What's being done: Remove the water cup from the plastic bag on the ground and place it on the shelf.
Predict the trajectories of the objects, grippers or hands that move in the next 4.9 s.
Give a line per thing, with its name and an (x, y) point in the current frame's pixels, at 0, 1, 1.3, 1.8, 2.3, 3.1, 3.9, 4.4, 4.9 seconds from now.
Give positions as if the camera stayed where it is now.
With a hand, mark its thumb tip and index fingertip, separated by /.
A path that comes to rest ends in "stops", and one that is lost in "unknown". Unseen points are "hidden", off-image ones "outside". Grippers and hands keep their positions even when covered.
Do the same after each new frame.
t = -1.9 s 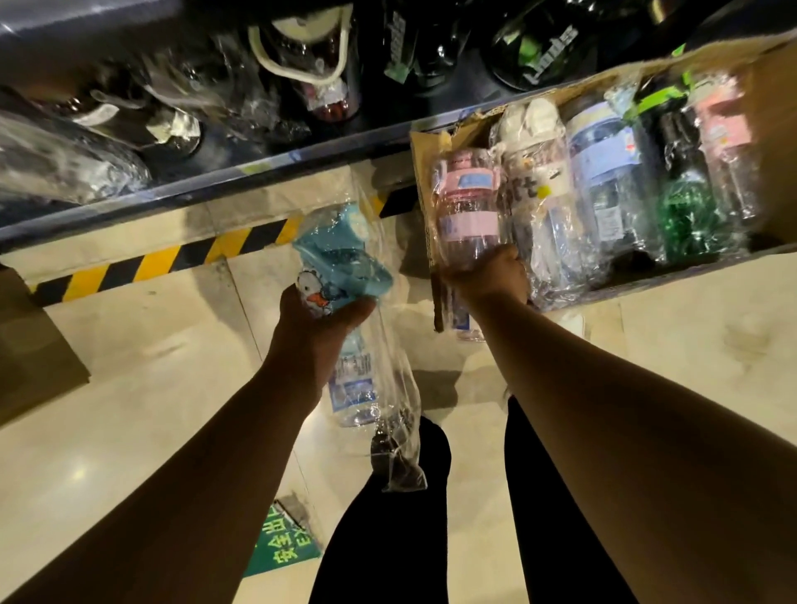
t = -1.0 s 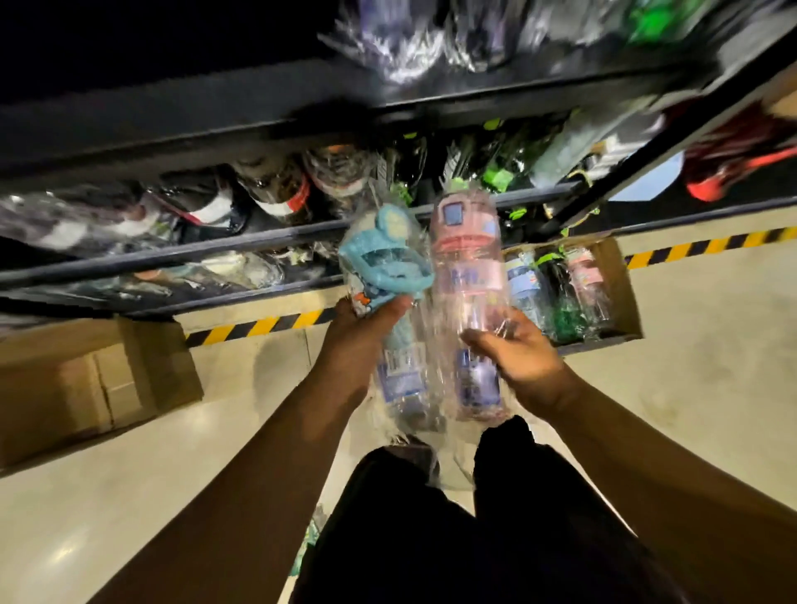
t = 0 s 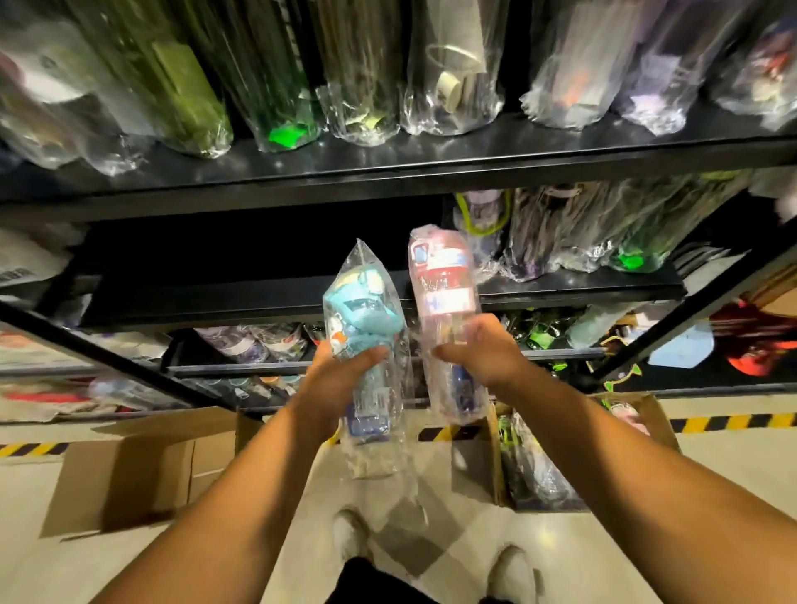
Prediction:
teal cartoon bottle in plastic wrap: (367, 351) (335, 298) (341, 301) (344, 286) (327, 248) (345, 231) (364, 229) (365, 263) (365, 263)
pink bottle with blue label in plastic wrap: (448, 324) (410, 226) (420, 230) (417, 217) (406, 225) stops
left hand: (382, 347)/(376, 332) (349, 286)/(341, 299) (351, 297)/(350, 299) (359, 282)/(351, 285) (346, 240)/(332, 248) (364, 258)/(354, 259) (383, 266)/(368, 270) (378, 352)/(354, 310) (470, 450)/(465, 400)
right hand: (429, 349)/(444, 336) (393, 255)/(445, 241) (391, 264)/(440, 252) (401, 263)/(428, 263) (330, 309)/(343, 294) (359, 286)/(380, 265) (388, 302)/(397, 288) (415, 365)/(439, 343) (506, 455)/(534, 436)

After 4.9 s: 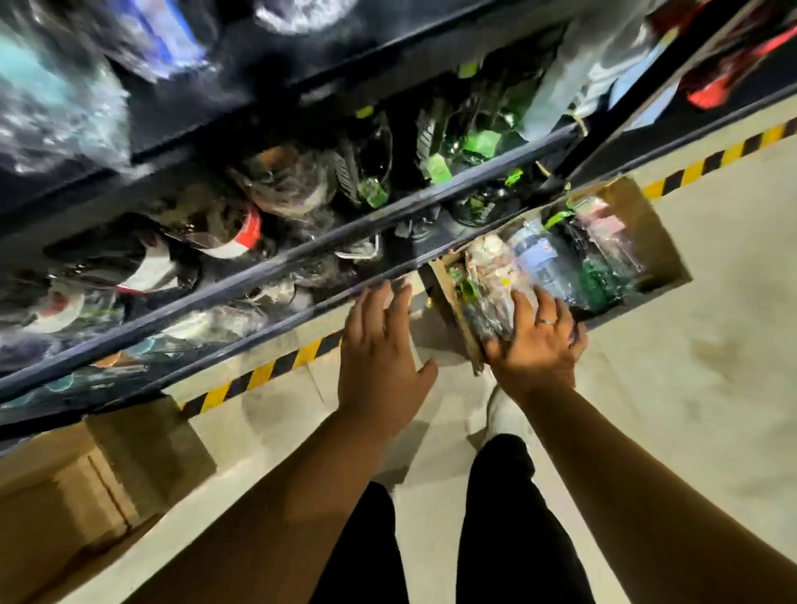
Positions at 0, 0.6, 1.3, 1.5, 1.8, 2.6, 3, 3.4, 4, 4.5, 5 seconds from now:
white cartoon bottle in plastic wrap: (498, 280) (502, 285) (539, 272) (528, 282) (515, 295) (496, 315) (235, 598) outside outside outside outside
dark bottle with lime lid and green base: (583, 259) (583, 259) (583, 259) (583, 259) (630, 243) (671, 315) hidden hidden hidden outside outside
left hand: (436, 363)/(402, 289) (515, 328)/(475, 297) (570, 278)/(536, 278) (559, 277)/(512, 272) (543, 291)/(503, 279) (513, 307)/(487, 295) (272, 590)/(262, 536) outside outside outside outside
right hand: (487, 340)/(517, 295) (504, 322)/(537, 283) (557, 323)/(562, 287) (591, 279)/(614, 261) (586, 290)/(610, 253) (571, 330)/(583, 308) outside/(392, 548) unknown

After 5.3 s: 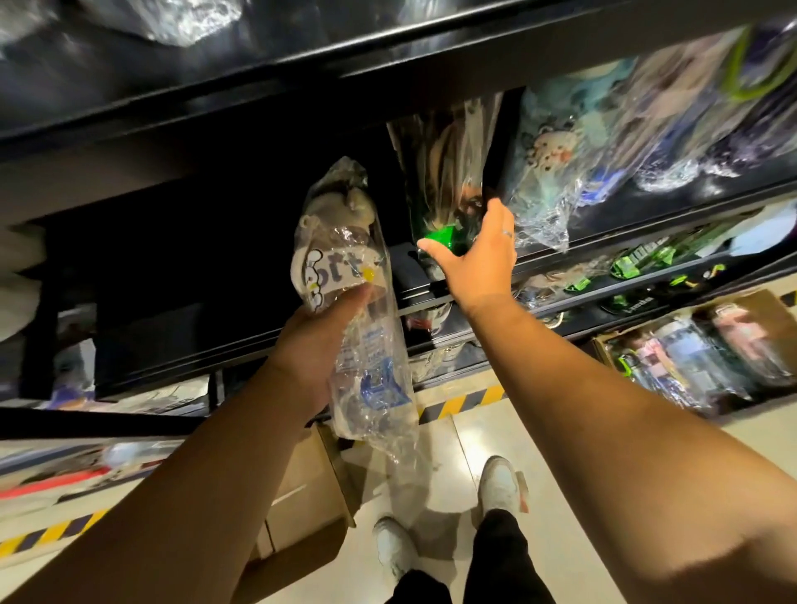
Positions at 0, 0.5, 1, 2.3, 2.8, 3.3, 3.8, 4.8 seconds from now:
white cartoon bottle in plastic wrap: (352, 299) (354, 272) (337, 218) (351, 184) (359, 191) (338, 211) stops
dark bottle with lime lid and green base: (448, 172) (448, 188) stops
left hand: (380, 280)/(371, 291) (373, 256)/(359, 264) (315, 199)/(265, 192) (395, 248)/(349, 238) (404, 278)/(328, 247) (492, 406)/(468, 326) outside/(764, 364) (698, 370)/(671, 346)
right hand: (421, 236)/(487, 201) (420, 240)/(492, 200) (433, 268)/(501, 220) (428, 275)/(482, 228) (438, 292)/(493, 236) (560, 376)/(607, 319) outside (701, 375)/(723, 352)

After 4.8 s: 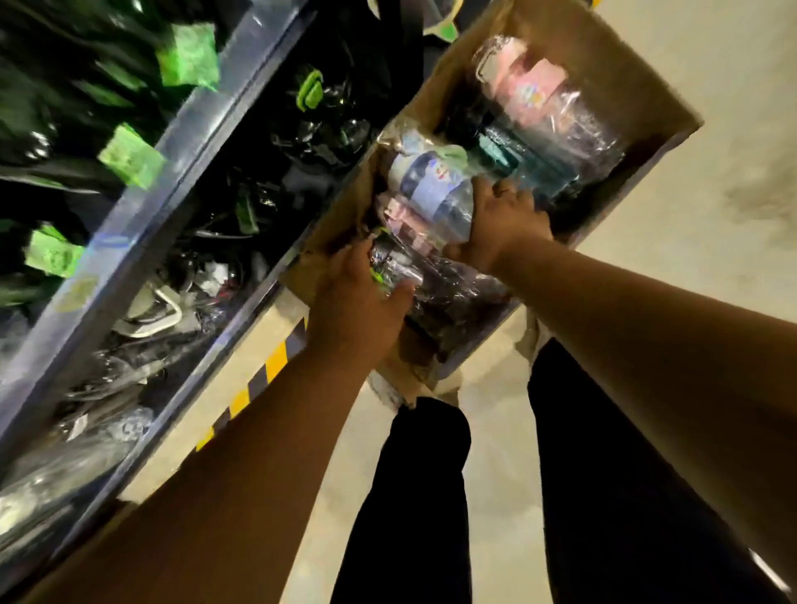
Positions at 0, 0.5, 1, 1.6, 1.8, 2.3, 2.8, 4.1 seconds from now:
clear bottle with blue band in plastic wrap: (446, 205) (470, 184) (444, 216) (440, 257) (422, 283) hidden hidden hidden
clear bottle with pink band in plastic wrap: (548, 106) (548, 106) (541, 104) (535, 128) (543, 160) hidden hidden hidden
left hand: (409, 278)/(366, 242) (482, 143)/(462, 187) (469, 175)/(440, 187) (458, 202)/(415, 231) (424, 231)/(396, 252) unknown
right hand: (450, 250)/(482, 177) (500, 238)/(498, 189) (535, 163)/(577, 82) (528, 173)/(558, 131) (557, 226)/(546, 189) unknown

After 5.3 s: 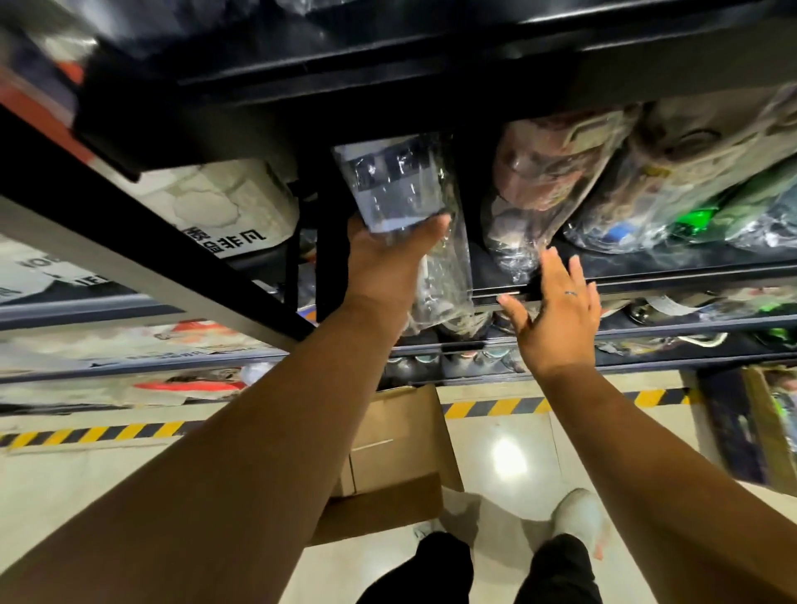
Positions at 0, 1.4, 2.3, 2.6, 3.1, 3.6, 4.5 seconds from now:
clear bottle with blue band in plastic wrap: (408, 218) (429, 191) (456, 202) stops
left hand: (453, 208)/(406, 206) (466, 251)/(421, 225) (475, 357)/(434, 284) (726, 468)/(697, 353) outside outside outside
right hand: (504, 290)/(548, 251) (511, 292)/(547, 252) (598, 334)/(644, 276) outside outside outside outside

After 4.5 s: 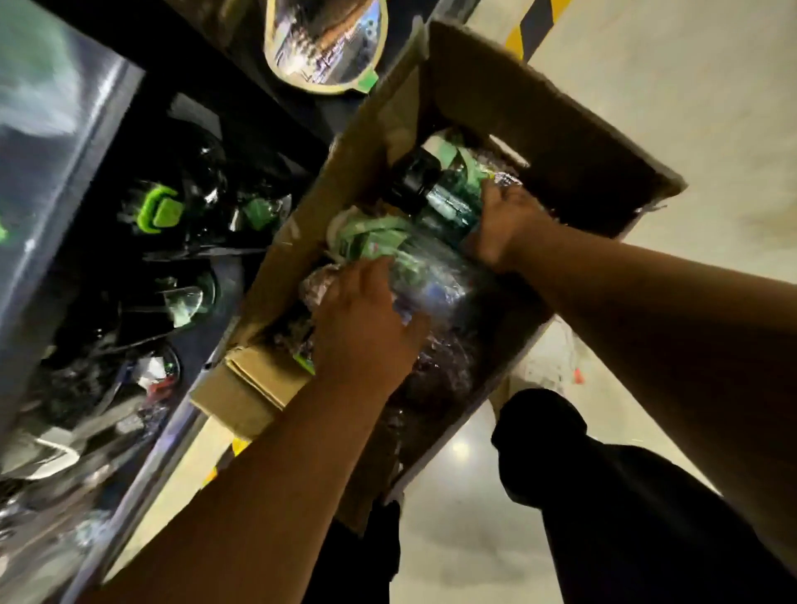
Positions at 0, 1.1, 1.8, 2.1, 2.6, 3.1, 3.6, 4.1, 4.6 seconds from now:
dark teal bottle with black lid: (455, 209) (327, 387) hidden hidden hidden hidden hidden hidden hidden
left hand: (422, 313)/(384, 257) (340, 356)/(322, 361) unknown
right hand: (470, 251)/(488, 185) (394, 305)/(431, 243) unknown

